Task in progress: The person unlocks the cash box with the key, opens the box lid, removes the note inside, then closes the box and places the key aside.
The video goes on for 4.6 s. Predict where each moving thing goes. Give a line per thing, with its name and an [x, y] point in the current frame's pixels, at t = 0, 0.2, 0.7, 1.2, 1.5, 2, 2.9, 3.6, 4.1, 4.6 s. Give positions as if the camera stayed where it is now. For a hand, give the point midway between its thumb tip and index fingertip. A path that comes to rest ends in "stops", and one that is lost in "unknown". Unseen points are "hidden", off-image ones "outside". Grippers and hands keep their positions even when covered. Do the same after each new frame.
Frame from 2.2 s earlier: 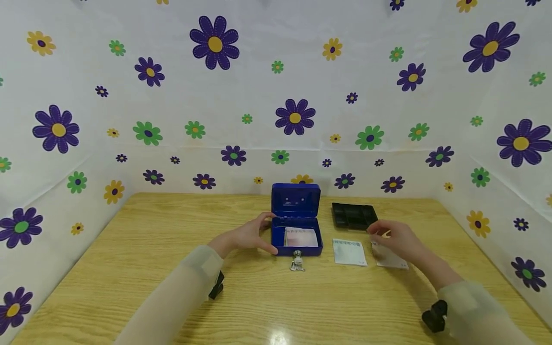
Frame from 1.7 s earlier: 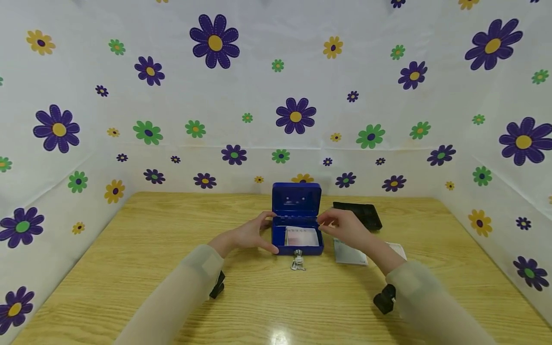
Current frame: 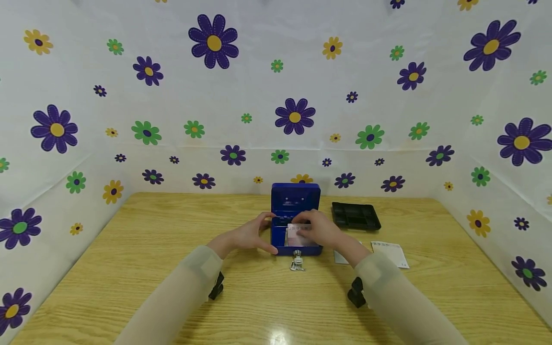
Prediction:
pink play banknote: [300, 236] [301, 235] [302, 232] [311, 224] [324, 223] [376, 231] [429, 256] stops
right hand: [295, 227] [296, 225] [298, 218] [310, 207] [323, 207] [372, 214] [417, 234] [410, 241] [394, 228] [327, 225]

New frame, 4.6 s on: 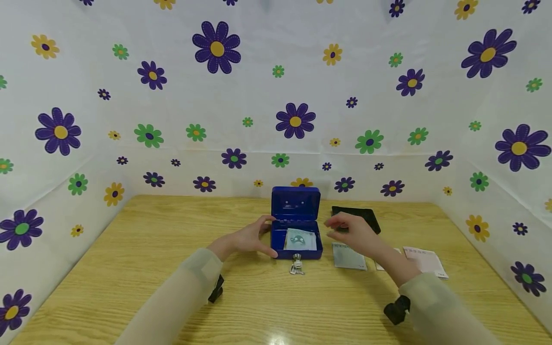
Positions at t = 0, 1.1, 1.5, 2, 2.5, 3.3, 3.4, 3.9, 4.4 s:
teal play banknote with cartoon animal: [300, 240] [297, 240] [296, 240] [297, 240] [298, 239] [307, 228] [311, 226] [343, 251] [349, 281]
right hand: [327, 228] [294, 236] [294, 237] [294, 235] [294, 234] [302, 214] [307, 212] [332, 234] [334, 262]

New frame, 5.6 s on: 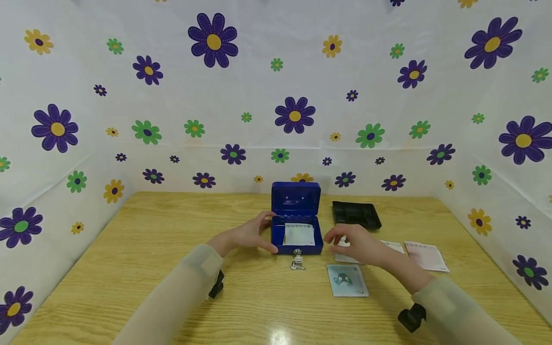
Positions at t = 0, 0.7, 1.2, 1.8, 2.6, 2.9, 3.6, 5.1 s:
pale green play banknote: [299, 235] [299, 235] [298, 235] [297, 236] [300, 236] [300, 235] [305, 225] [389, 278]
right hand: [327, 244] [297, 226] [294, 228] [292, 231] [294, 228] [295, 226] [299, 211] [373, 260]

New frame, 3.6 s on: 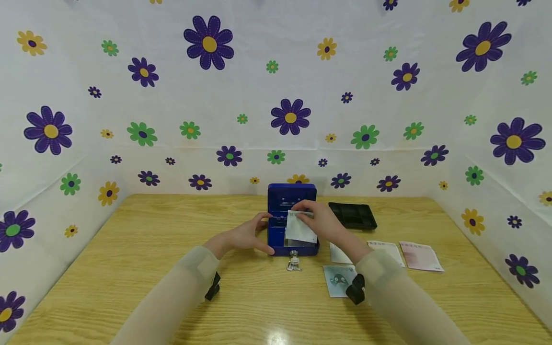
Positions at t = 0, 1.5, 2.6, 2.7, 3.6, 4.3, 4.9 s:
pale green play banknote: [301, 226] [385, 278] [385, 286] stops
right hand: [295, 212] [369, 260] [355, 247] [346, 242] [294, 228] stops

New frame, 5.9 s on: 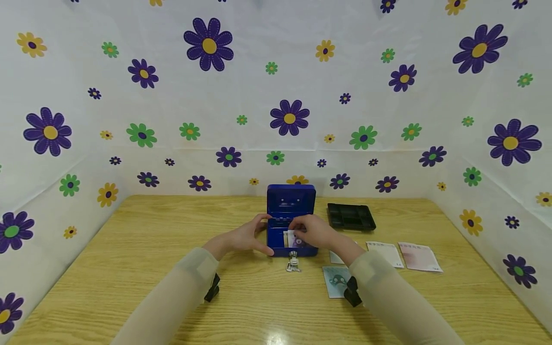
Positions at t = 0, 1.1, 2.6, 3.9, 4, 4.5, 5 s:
purple play banknote with cartoon bear: [298, 239] [311, 229] [432, 285] [429, 290] stops
right hand: [293, 230] [304, 214] [415, 265] [375, 243] [360, 240] [302, 231] [290, 232]

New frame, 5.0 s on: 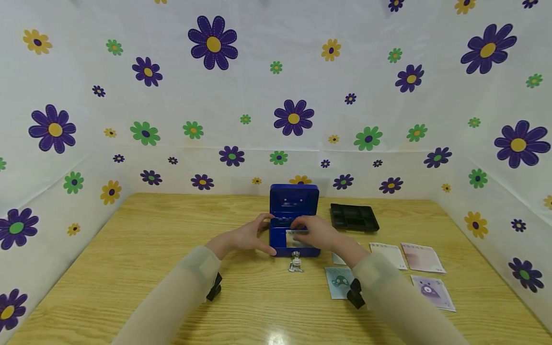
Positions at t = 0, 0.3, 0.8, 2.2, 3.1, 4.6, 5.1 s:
cream and brown play banknote: [298, 239] [297, 239] [297, 240] [299, 237] [316, 232] [364, 319] [364, 324]
right hand: [293, 232] [293, 234] [293, 235] [294, 228] [310, 216] [348, 296] [347, 302]

